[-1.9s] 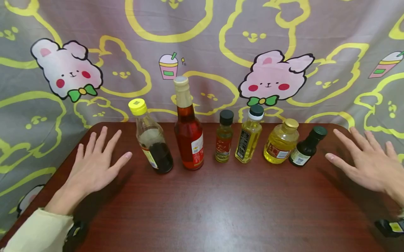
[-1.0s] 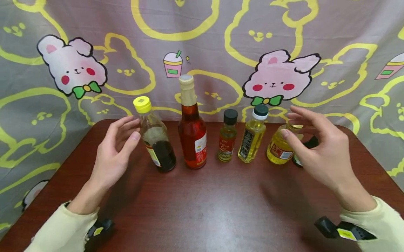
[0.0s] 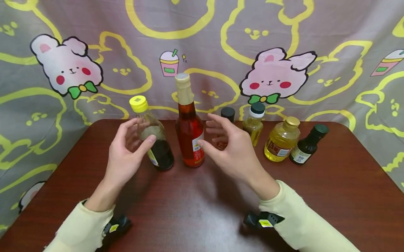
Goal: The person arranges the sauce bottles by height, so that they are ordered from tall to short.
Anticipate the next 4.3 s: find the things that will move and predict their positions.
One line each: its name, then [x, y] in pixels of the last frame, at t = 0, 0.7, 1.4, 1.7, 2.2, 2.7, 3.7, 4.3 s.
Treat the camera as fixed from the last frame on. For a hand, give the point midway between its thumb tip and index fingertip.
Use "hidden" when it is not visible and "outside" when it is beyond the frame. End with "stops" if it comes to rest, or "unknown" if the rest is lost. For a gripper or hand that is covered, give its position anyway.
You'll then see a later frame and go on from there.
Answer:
yellow-capped bottle of dark sauce: [153, 137] [153, 137] [153, 137] [153, 137] [146, 137] [136, 135] stops
left hand: [147, 129] [149, 130] [151, 133] [153, 134] [147, 133] [136, 130] [134, 127] [132, 128]
right hand: [202, 129] [190, 130] [190, 133] stops

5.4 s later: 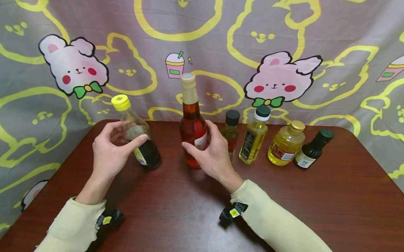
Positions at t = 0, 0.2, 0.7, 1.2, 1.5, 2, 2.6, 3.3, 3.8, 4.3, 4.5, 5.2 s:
tall red bottle with gold neck: [193, 128] [192, 126] [189, 117] [188, 110] [189, 106] [189, 102] stops
right hand: [192, 132] [191, 130] [188, 121] [188, 112] [189, 108] [190, 105] [191, 105] [190, 104] [187, 103] [191, 89] [199, 81] [254, 86]

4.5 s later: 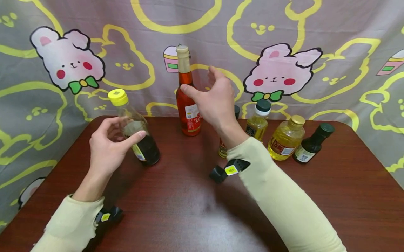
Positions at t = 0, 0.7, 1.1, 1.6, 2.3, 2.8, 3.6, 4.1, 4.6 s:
yellow-capped bottle of dark sauce: [135, 130] [135, 130] [136, 130] [136, 131] [136, 131] [137, 130] [137, 130] [143, 129] [165, 123]
left hand: [135, 125] [135, 126] [134, 126] [135, 126] [134, 127] [134, 129] [135, 125] [141, 122] [163, 117]
right hand: [197, 75] [254, 79] [259, 108] [260, 124] [260, 127] stops

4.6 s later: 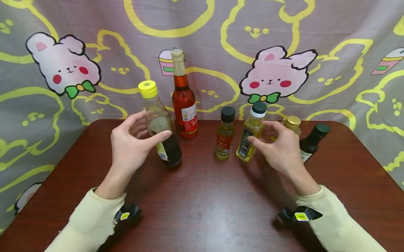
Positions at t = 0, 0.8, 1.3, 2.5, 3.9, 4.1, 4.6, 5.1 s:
yellow-capped bottle of dark sauce: [161, 127] [191, 115] [202, 113] [206, 112] [206, 110] [206, 109] [208, 107] [209, 104]
left hand: [159, 120] [191, 109] [203, 106] [206, 107] [203, 105] stops

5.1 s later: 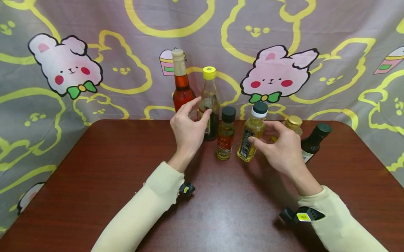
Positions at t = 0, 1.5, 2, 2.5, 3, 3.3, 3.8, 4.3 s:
small black-capped bottle with red label: [225, 134] [226, 134] [226, 134] [224, 134] [218, 133] stops
left hand: [206, 103] [227, 129] [227, 129] [225, 129] [218, 128] stops

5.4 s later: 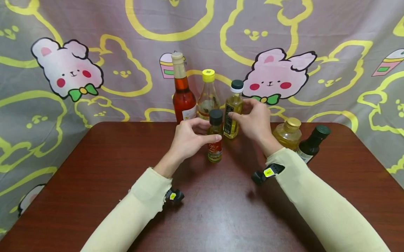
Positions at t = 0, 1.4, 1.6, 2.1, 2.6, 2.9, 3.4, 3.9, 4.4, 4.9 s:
right hand: [235, 107] [236, 112] [235, 112] [238, 107] [271, 96] [304, 104] [316, 130] [314, 141] [314, 144] [314, 144]

